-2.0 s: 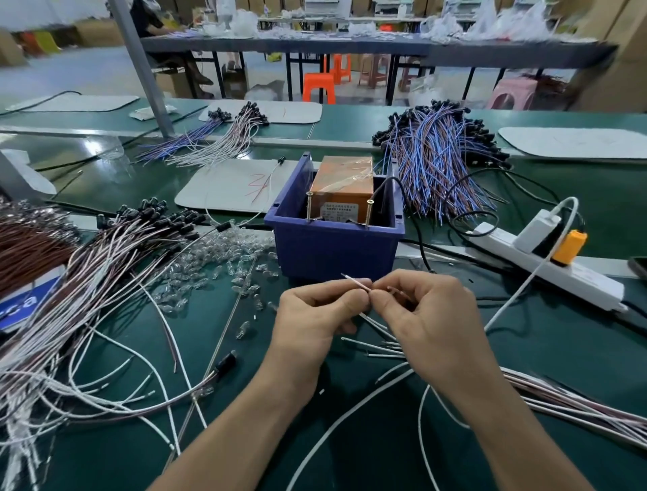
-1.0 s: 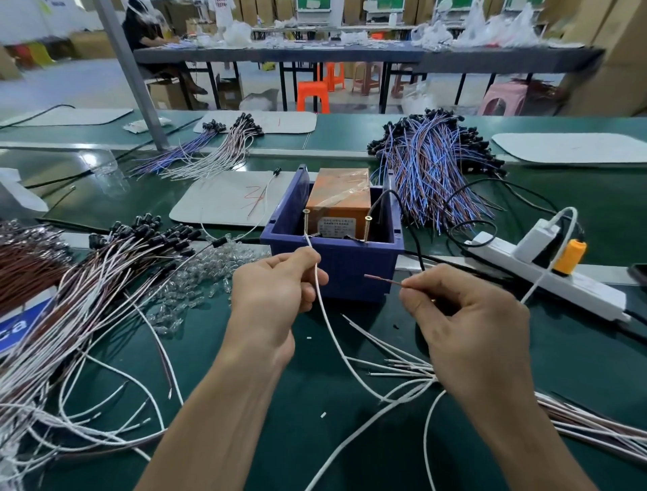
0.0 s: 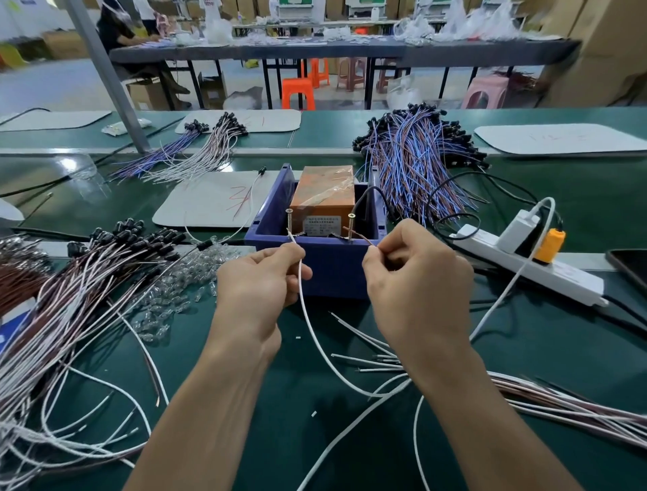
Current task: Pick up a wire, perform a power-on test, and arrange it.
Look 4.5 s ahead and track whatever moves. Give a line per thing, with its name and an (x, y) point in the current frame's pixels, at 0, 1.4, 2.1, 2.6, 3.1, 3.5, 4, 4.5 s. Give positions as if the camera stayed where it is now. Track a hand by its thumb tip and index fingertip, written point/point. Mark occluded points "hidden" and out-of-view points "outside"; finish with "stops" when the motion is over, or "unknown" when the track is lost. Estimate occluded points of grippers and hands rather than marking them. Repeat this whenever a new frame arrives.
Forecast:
white and brown wire with black socket: (369, 394) (370, 391) (370, 393) (367, 393) (365, 406) (459, 392) (553, 353) (561, 403)
small bundle of white and brown wires: (505, 390) (505, 390) (505, 390) (505, 390) (505, 390) (505, 390) (505, 390) (540, 398)
left hand: (300, 252)/(301, 262) (300, 249)/(301, 261) (299, 250)/(301, 260) (300, 251)/(303, 262) (301, 254)/(305, 266) (336, 229)/(340, 228) (368, 328)/(375, 328) (425, 374)/(418, 330)
right hand: (370, 244)/(384, 261) (366, 242)/(374, 255) (365, 245)/(373, 258) (364, 246)/(373, 259) (365, 253)/(376, 267) (458, 361)/(432, 385) (637, 373)/(626, 393) (574, 439)/(517, 387)

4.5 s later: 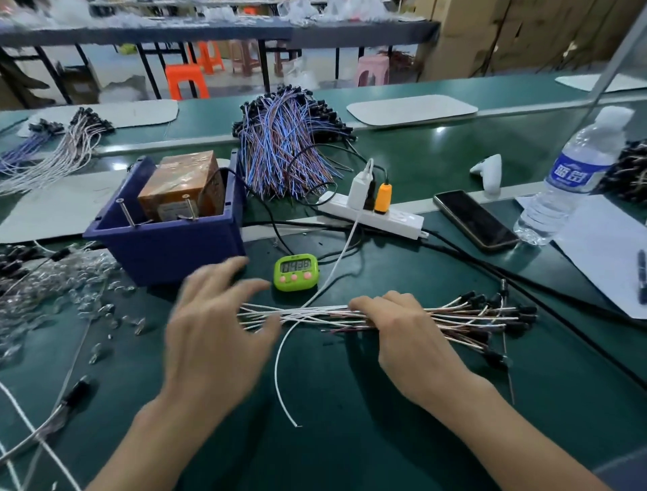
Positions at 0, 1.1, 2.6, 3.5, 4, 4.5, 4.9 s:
white and brown wire with black socket: hidden hidden outside (57, 292) (198, 327) (195, 308) (207, 306)
small bundle of white and brown wires: (394, 319) (377, 319) (334, 309) stops
left hand: (277, 319)/(268, 285) (309, 310)/(322, 303) outside outside (42, 337)/(32, 327) (104, 328)/(104, 303) (121, 307)/(110, 292)
right hand: (394, 337)/(355, 311) (415, 311)/(391, 291) outside (156, 252)/(140, 266) (269, 301)/(280, 344) (104, 317)/(49, 277) (126, 290)/(111, 303)

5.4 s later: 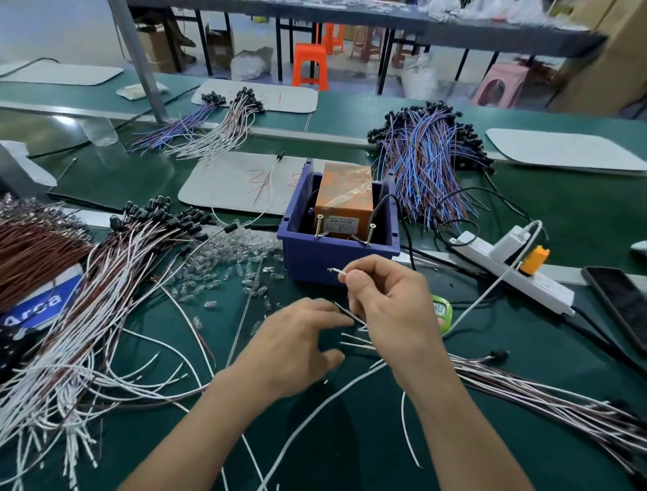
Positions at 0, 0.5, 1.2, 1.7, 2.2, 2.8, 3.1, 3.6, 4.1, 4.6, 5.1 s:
white and brown wire with black socket: (394, 339) (399, 342) (393, 342) (384, 340) (377, 327) (383, 324) (401, 327) (389, 318) (327, 272) (296, 289) (282, 278)
white and brown wire with black socket: hidden (454, 357) (423, 353) (394, 360) (403, 351) (405, 345) (398, 361) (345, 387) stops
left hand: (343, 352)/(356, 318) (340, 333)/(349, 330) (349, 307)/(346, 297) (300, 272)/(313, 274) (317, 264)/(324, 275) (322, 260)/(334, 268) (298, 295)/(307, 306) (380, 361)/(406, 322) (342, 301)/(354, 302) (329, 341)/(338, 319) (311, 312)/(321, 320)
right hand: (347, 272)/(339, 278) (357, 277)/(345, 283) (345, 292)/(343, 302) (390, 274)/(378, 276) (391, 249)/(388, 264) (401, 251)/(399, 262) (419, 244)/(418, 252) (408, 216)/(403, 221) (436, 188)/(429, 191) (402, 203)/(397, 205) (417, 207)/(412, 211)

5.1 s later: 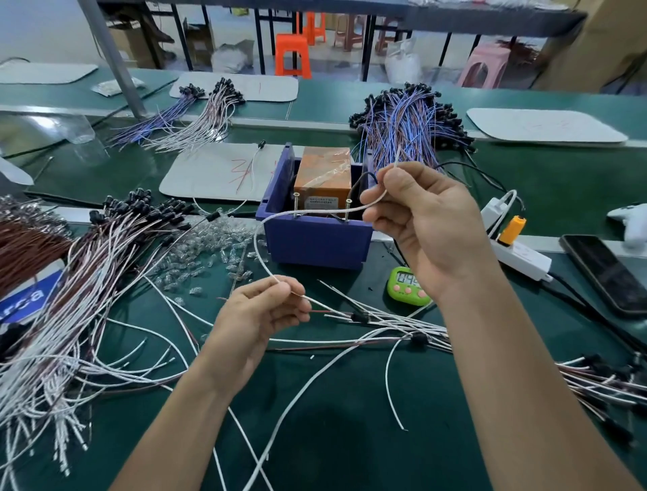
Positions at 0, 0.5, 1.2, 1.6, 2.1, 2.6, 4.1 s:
white and brown wire with black socket: (259, 253) (199, 232) (144, 315) (147, 320) (156, 322) (165, 317) (264, 280)
white and brown wire with black socket: (308, 342) (308, 342) (344, 316) (463, 339) (469, 351) hidden hidden
small bundle of white and brown wires: (475, 349) (475, 349) (475, 349) (475, 349) (490, 362) (482, 363) (466, 361)
left hand: (292, 287)/(302, 293) (212, 264)/(215, 286) (122, 294)/(118, 308) (122, 296)/(120, 313) (132, 294)/(131, 311) (157, 286)/(148, 303) (264, 290)/(267, 258)
right hand: (386, 175)/(381, 179) (300, 281)/(296, 287) (403, 315)/(393, 320) (522, 352)/(504, 354) (472, 358)/(441, 342) (472, 360)/(435, 342) (371, 292)/(343, 295)

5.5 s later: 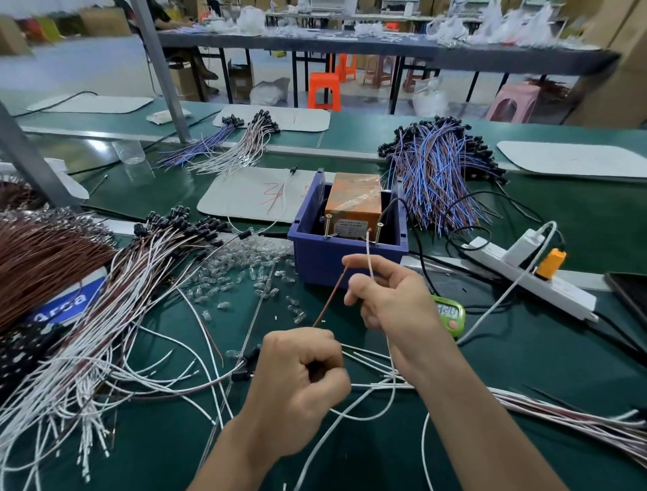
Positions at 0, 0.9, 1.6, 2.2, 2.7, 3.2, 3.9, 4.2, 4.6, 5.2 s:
white and brown wire with black socket: (379, 410) (377, 394) (375, 396) (354, 380) (353, 373) (352, 367) (361, 347) (361, 344) (357, 349) (396, 364)
left hand: (338, 377)/(323, 387) (343, 291)/(350, 285) (333, 283)/(331, 278) (311, 283)/(309, 277) (309, 246)/(313, 256) (309, 237)/(311, 250) (309, 237)/(314, 246) (311, 237)/(314, 243) (309, 244)/(312, 246) (382, 359)/(392, 312)
right hand: (352, 278)/(342, 265) (357, 282)/(351, 282) (350, 277)/(350, 285) (405, 267)/(383, 273) (397, 269)/(392, 273) (396, 270)/(391, 278) (400, 260)/(399, 274) (398, 258)/(398, 273) (399, 270)/(396, 275) (406, 265)/(407, 278)

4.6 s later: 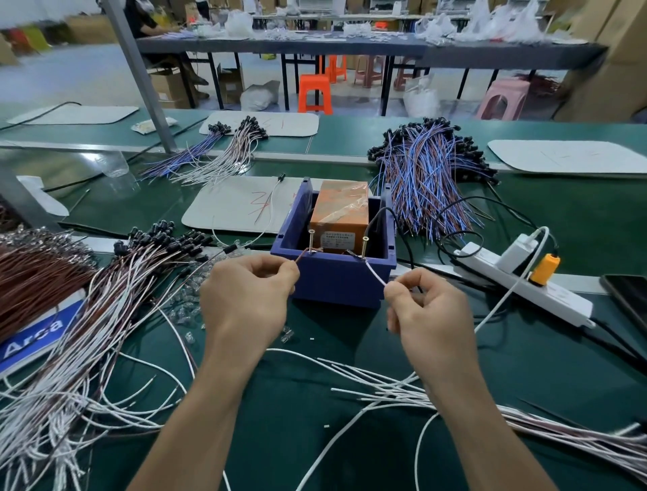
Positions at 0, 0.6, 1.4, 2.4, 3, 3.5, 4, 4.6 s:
white and brown wire with black socket: (344, 373) (384, 391) (453, 411) (491, 299) (498, 411) (482, 414) hidden hidden
small bundle of white and brown wires: (500, 418) (500, 418) (500, 418) (500, 418) (511, 417) (523, 426) (442, 411) (442, 411)
left hand: (292, 262)/(295, 265) (370, 383)/(380, 332) (391, 331)/(407, 323) (453, 324)/(463, 319) (416, 379)/(426, 386) (397, 376)/(411, 361) (191, 323)/(158, 276) (124, 323)/(127, 297)
right hand: (386, 286)/(383, 292) (390, 286)/(392, 300) (536, 341)/(539, 322) (547, 279)/(515, 286) (597, 407)/(580, 428) (527, 404)/(526, 439) (215, 349)/(207, 350) (183, 321)/(162, 321)

